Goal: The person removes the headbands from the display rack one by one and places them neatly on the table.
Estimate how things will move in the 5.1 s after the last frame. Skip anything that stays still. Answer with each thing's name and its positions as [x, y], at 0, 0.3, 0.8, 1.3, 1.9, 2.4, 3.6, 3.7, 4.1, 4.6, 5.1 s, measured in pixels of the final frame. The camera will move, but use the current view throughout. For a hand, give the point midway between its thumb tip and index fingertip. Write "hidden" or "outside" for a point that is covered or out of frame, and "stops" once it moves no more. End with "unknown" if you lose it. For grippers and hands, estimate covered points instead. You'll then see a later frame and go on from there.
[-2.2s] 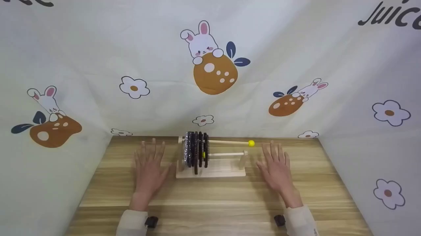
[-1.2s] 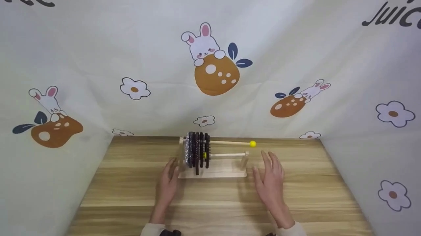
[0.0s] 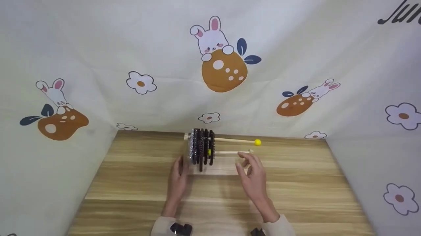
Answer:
dark brown toothed headband: [212, 147] [212, 147] [212, 147] [212, 147] [213, 145] [214, 144] [220, 140] [221, 140] [225, 140] [231, 138] [240, 135]
right hand: [235, 160] [225, 158] [218, 152] [212, 149] [209, 150] [212, 150] [222, 143] [223, 143] [227, 142] [234, 142] [243, 140]

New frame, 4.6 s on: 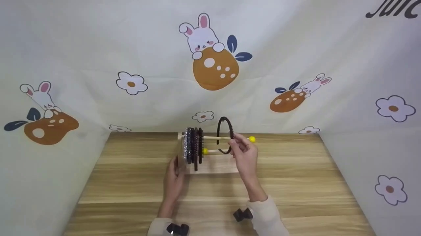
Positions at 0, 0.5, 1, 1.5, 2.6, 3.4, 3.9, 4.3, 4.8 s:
dark brown toothed headband: [225, 136] [234, 133] [240, 133] [247, 132] [258, 134] [261, 140] [260, 143] [262, 146] [261, 151]
right hand: [228, 140] [237, 138] [244, 138] [250, 137] [260, 140] [264, 148] [262, 154] [265, 157] [263, 160]

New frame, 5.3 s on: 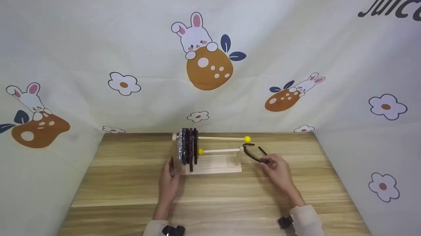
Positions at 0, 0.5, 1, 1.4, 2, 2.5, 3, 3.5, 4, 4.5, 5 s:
right hand: [258, 164] [260, 165] [261, 169] [261, 169] [260, 168] [261, 162] [264, 159] [265, 157] [251, 161] [237, 162] [225, 164]

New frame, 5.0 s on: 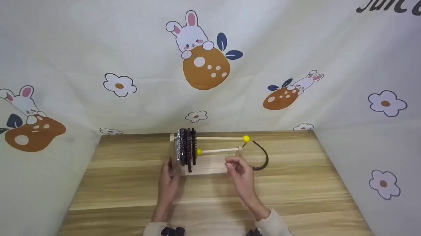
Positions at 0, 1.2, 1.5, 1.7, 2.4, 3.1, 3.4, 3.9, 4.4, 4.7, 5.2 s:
black toothed headband: [194, 146] [194, 146] [194, 146] [194, 146] [194, 146] [198, 145] [200, 145] [203, 141] [209, 138] [210, 137] [217, 138]
right hand: [223, 164] [199, 156] [195, 154] [193, 153] [190, 156] [195, 154] [197, 154] [201, 151] [207, 148] [211, 146] [219, 146]

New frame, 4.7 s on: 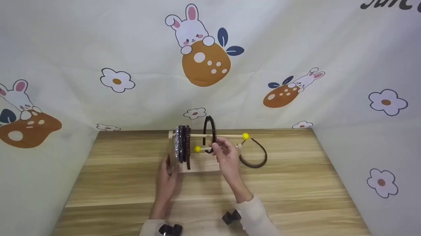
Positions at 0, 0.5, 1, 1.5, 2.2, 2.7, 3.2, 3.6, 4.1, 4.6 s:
black toothed headband: [209, 134] [216, 135] [223, 134] [231, 133] [241, 129] [248, 128] [254, 127] [265, 130] [273, 131] [274, 136]
right hand: [210, 144] [218, 144] [225, 142] [234, 140] [245, 136] [251, 135] [256, 135] [264, 139] [274, 143] [277, 147]

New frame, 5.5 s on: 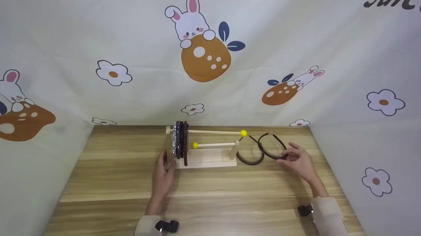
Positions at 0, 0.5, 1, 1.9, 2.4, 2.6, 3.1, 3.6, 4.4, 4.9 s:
black toothed headband: [272, 146] [278, 145] [279, 149] [277, 153] stops
right hand: [277, 160] [281, 161] [284, 164] [282, 164] [280, 158] [275, 150] [247, 151] [228, 158] [202, 156] [190, 151]

